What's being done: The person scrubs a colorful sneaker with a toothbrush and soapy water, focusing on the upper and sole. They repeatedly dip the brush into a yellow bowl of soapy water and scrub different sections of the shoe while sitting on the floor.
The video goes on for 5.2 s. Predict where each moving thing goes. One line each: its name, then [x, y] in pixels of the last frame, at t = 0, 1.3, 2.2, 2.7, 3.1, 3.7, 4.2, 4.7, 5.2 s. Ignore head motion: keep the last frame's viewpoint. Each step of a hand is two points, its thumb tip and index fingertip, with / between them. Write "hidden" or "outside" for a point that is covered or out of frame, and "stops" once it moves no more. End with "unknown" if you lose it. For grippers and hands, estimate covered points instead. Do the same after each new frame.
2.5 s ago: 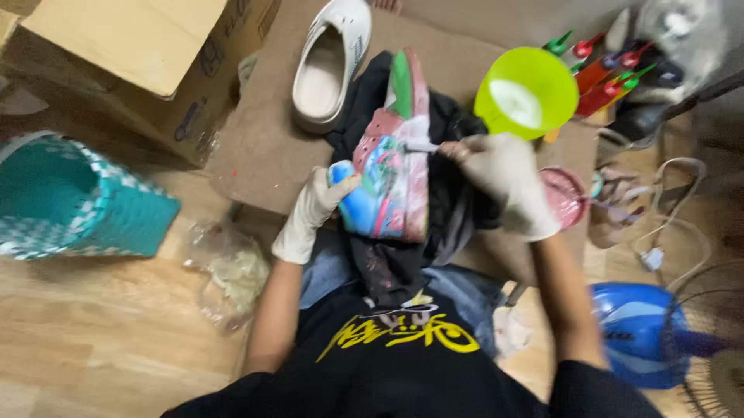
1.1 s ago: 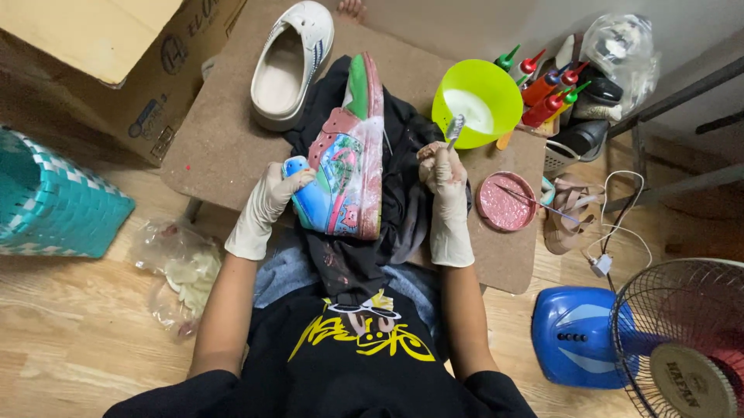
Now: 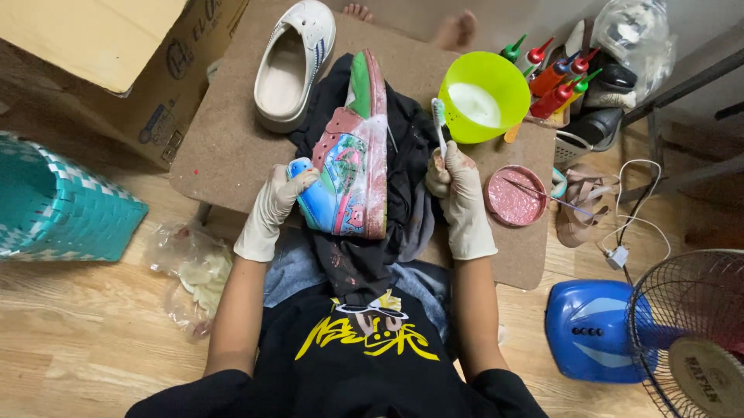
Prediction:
white and green toothbrush: [442, 135] [435, 147] [439, 144] [449, 155] [460, 170] [464, 179] [466, 178] [460, 172] [451, 165]
left hand: [313, 185]/[317, 177] [280, 139]/[267, 114] [440, 155]/[428, 121] [459, 164]/[451, 132] [478, 191]/[476, 143] [481, 189]/[489, 159] [474, 190]/[484, 159] [463, 172]/[471, 148] [461, 163]/[473, 126]
right hand: [457, 142]/[444, 165] [442, 153]/[433, 175] [437, 173]/[418, 178] [430, 192]/[413, 181] [436, 201]/[419, 175] [437, 210]/[414, 176] unknown

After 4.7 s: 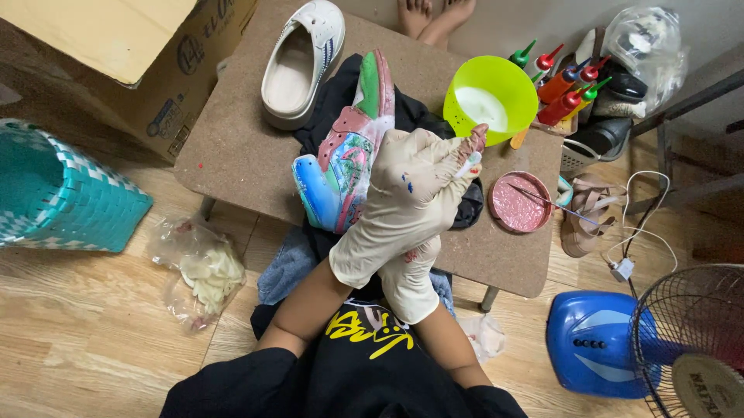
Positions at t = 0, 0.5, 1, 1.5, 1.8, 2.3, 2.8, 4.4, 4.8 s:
white and green toothbrush: [463, 171] [454, 163] [452, 166] [520, 190] [557, 204] [553, 200] [547, 194] [524, 189] [523, 189]
colorful painted sneaker: [352, 153] [352, 153] [352, 153] [352, 153] [352, 153] [352, 153] [366, 152] hidden [372, 171]
left hand: [466, 171]/[475, 147] [463, 161]/[477, 124] [460, 162]/[476, 133] [420, 169]/[433, 151] [380, 160]/[397, 143] [375, 94]/[403, 54] [367, 95]/[402, 63] unknown

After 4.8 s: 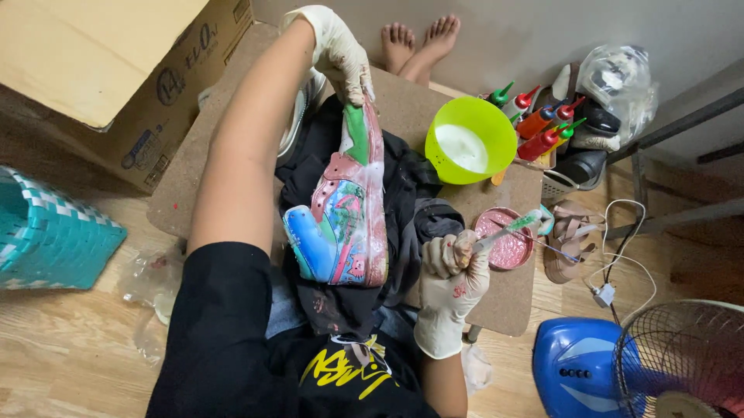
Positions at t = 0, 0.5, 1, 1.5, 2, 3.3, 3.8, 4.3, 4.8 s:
white and green toothbrush: [500, 235] [504, 237] [542, 276] [522, 238] [476, 133] [510, 154] [392, 188] [394, 183] [390, 176]
left hand: [362, 101]/[369, 110] [400, 137]/[384, 100] [402, 182]/[400, 176] [417, 172]/[414, 168] [417, 161]/[417, 146] [294, 164]/[297, 180] [266, 174]/[270, 207] [300, 188]/[297, 192] [308, 193]/[305, 209]
right hand: [490, 242]/[466, 260] [497, 247]/[471, 263] [532, 275]/[502, 295] [524, 250]/[492, 270] [484, 134]/[503, 139] [516, 171]/[526, 178] [410, 200]/[417, 202] [407, 195]/[414, 194] [398, 199]/[408, 200]

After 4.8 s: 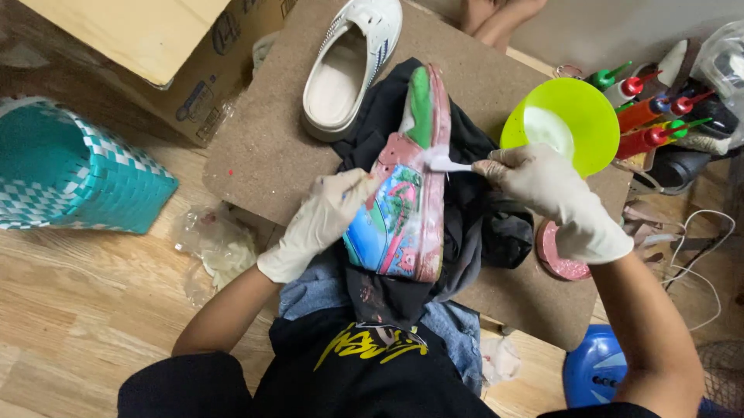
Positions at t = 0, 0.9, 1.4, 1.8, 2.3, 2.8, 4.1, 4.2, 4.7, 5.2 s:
white and green toothbrush: [463, 167] [452, 188] [443, 211] [448, 200] [440, 213] [453, 182] [441, 178] [435, 214] [435, 213] [441, 209]
colorful painted sneaker: [407, 192] [406, 189] [410, 189] [406, 188] [407, 193] [407, 189] [403, 194] [403, 195] [399, 189] [390, 172]
left hand: [375, 180]/[366, 194] [375, 187]/[365, 199] [375, 189]/[364, 197] [374, 186]/[362, 194] [374, 190]/[364, 198] [374, 188]/[362, 195] [371, 190]/[365, 197] [371, 190]/[366, 199] [366, 185]/[364, 193] [354, 163]/[348, 174]
right hand: [468, 196]/[477, 197] [461, 212]/[476, 217] [471, 192]/[487, 197] [461, 202]/[487, 206] [465, 203]/[464, 201] [462, 212]/[468, 205] [455, 209]/[466, 205] [461, 195]/[472, 193] [454, 215]/[468, 209] [454, 220]/[469, 219]

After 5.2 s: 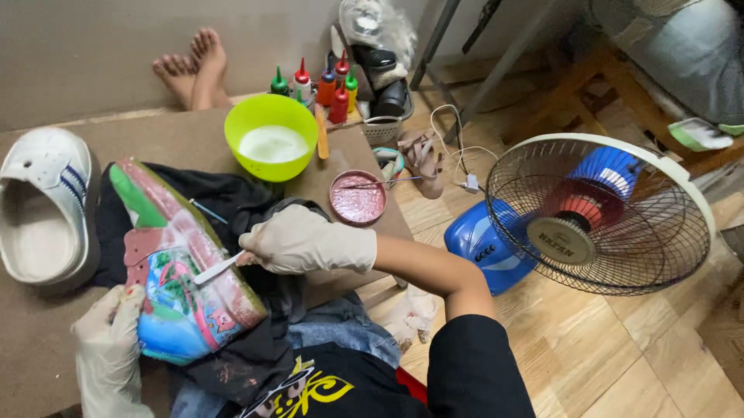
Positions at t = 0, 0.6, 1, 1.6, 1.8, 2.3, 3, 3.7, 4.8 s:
white and green toothbrush: [228, 264] [231, 280] [232, 248] [237, 261] [241, 265] [252, 300] [246, 246] [241, 244] [216, 221]
left hand: [136, 292]/[142, 305] [126, 293]/[138, 302] [128, 292]/[146, 298] [134, 294]/[146, 301] [141, 294]/[146, 301] [148, 293]/[148, 302] [140, 284]/[146, 300] [150, 284]/[151, 297] [146, 290]/[148, 307]
right hand: [244, 262]/[259, 251] [244, 273]/[254, 268] [243, 255]/[268, 251] [252, 265]/[275, 243] [259, 272]/[277, 248] [267, 284]/[276, 265] [245, 227]/[269, 228] [239, 226]/[264, 217] [222, 244]/[257, 228]

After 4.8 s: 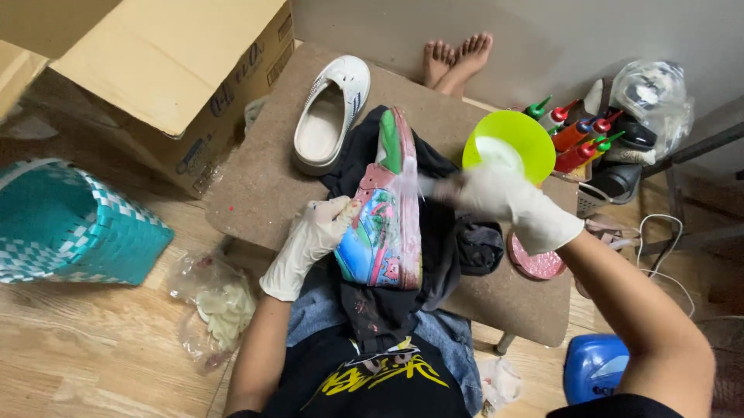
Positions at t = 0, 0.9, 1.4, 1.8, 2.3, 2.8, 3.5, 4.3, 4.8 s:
white and green toothbrush: [430, 187] [422, 213] [425, 235] [425, 199] [420, 231] [412, 236] [419, 220] [439, 203] [427, 189]
left hand: [357, 203]/[344, 214] [356, 202]/[344, 211] [358, 200]/[345, 212] [358, 200]/[346, 211] [352, 205]/[344, 215] [349, 199]/[340, 202] [345, 197]/[337, 201] [352, 200]/[346, 209] [355, 199]/[346, 211]
right hand: [427, 207]/[450, 212] [430, 214]/[453, 220] [432, 229]/[460, 235] [434, 209]/[449, 216] [428, 233]/[450, 229] [433, 220]/[449, 212] [434, 225]/[454, 216] [452, 206]/[473, 205] [431, 203]/[442, 206]

